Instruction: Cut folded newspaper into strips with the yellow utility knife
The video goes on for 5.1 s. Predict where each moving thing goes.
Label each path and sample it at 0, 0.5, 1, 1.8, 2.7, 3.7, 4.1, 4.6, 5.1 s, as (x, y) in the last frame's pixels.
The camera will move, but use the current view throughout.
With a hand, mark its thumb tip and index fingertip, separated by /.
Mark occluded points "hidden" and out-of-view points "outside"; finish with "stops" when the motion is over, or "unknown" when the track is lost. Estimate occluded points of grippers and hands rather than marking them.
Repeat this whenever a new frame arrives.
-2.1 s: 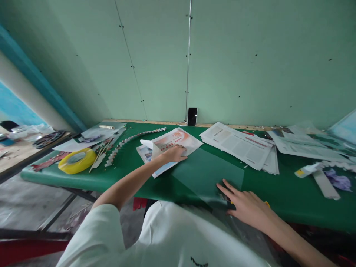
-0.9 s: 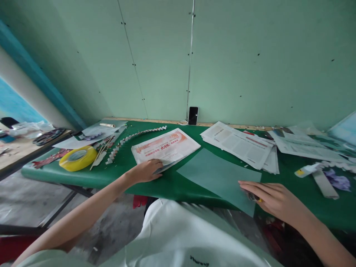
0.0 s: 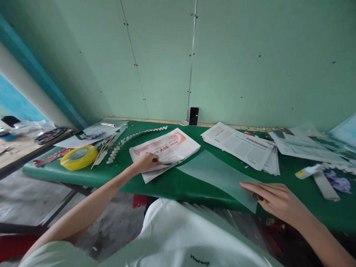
folded newspaper with red print: (165, 151) (165, 150) (165, 144) (162, 147) (163, 148) (169, 151) (170, 155) (173, 149) (174, 146)
translucent plastic sheet: (222, 177) (229, 176) (200, 188) (195, 177) (188, 164) (175, 181) (181, 186) (188, 176) (183, 174)
yellow utility knife: (263, 200) (268, 201) (249, 197) (242, 194) (203, 175) (200, 148) (203, 149) (204, 148) (202, 146)
left hand: (162, 163)/(154, 166) (161, 163)/(153, 166) (161, 151)/(163, 154) (162, 164)/(165, 160) (165, 162)/(168, 158) (141, 152)/(142, 144) (174, 203)/(180, 191) (181, 188)/(190, 179) (174, 183)/(183, 172)
right hand: (263, 191)/(240, 183) (266, 194)/(252, 183) (237, 208)/(218, 203) (232, 203)/(214, 194) (192, 182)/(184, 175) (197, 151)/(199, 151) (197, 152)/(199, 150) (200, 151)/(200, 148) (195, 147)/(199, 143)

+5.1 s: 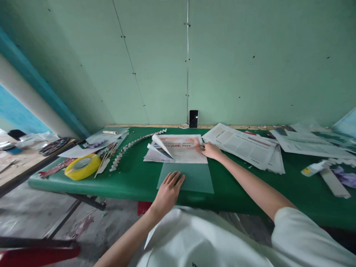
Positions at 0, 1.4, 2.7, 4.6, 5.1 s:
translucent plastic sheet: (186, 177) (183, 175) (181, 178) (187, 166) (189, 168)
yellow utility knife: (204, 148) hidden hidden hidden (213, 153)
left hand: (177, 187)/(186, 176) (169, 184)/(180, 168) (167, 183)/(181, 169) (184, 167)/(188, 160) (181, 170)/(190, 163)
right hand: (197, 150)/(201, 145) (199, 137)/(197, 134) (193, 139)/(194, 137) unknown

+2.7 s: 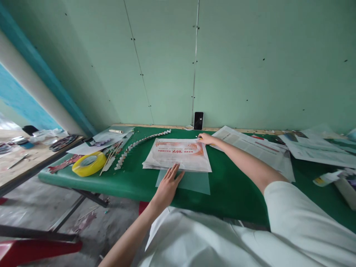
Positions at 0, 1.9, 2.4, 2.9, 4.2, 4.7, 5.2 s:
folded newspaper with red print: (178, 154) (179, 150) (181, 152) (182, 167) stops
translucent plastic sheet: (185, 180) (191, 168) (193, 170) (195, 198) (192, 193) (194, 191) (198, 192)
left hand: (171, 185)/(185, 171) (188, 170)/(193, 162) (185, 172)/(195, 166) (196, 213)/(199, 189) (194, 199)/(196, 197) (196, 195)/(200, 194) (198, 193)/(203, 194)

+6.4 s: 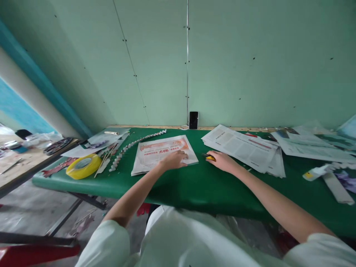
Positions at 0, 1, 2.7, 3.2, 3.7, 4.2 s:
left hand: (187, 164)/(188, 160) (197, 164)/(198, 157) unknown
right hand: (207, 160)/(206, 158) (203, 163)/(199, 160) (205, 163)/(199, 158) (205, 163)/(199, 158) (204, 160)/(204, 161) (208, 161)/(207, 159)

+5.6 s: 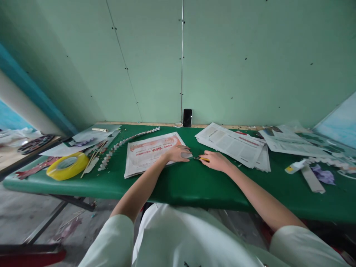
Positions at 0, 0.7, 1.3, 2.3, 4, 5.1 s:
yellow utility knife: (204, 159) (198, 163) (198, 162) (203, 158) (205, 155) (203, 156)
left hand: (189, 161)/(192, 154) (187, 155)/(192, 152) (187, 157)/(192, 153) (187, 156)/(191, 154) (184, 157)/(190, 154) (176, 153)/(179, 153)
right hand: (202, 160)/(199, 158) (198, 165)/(191, 160) (199, 165)/(191, 160) (201, 159)/(202, 160) (202, 156)/(204, 157) (199, 157)/(201, 157)

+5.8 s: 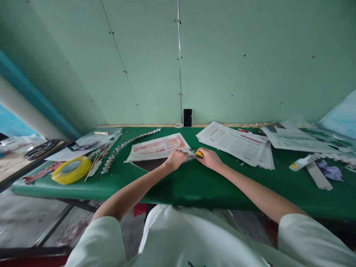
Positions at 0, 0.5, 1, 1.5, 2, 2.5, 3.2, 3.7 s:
folded newspaper with red print: (159, 151) (161, 153) (161, 156) (161, 157) (162, 158) (163, 158) (163, 158) (164, 155)
left hand: (182, 156)/(184, 156) (183, 157)/(186, 157) (180, 158)/(184, 158) (182, 158)/(185, 157) (196, 173)/(198, 173) (196, 176)/(202, 170) (195, 175)/(202, 169) (194, 174)/(202, 169)

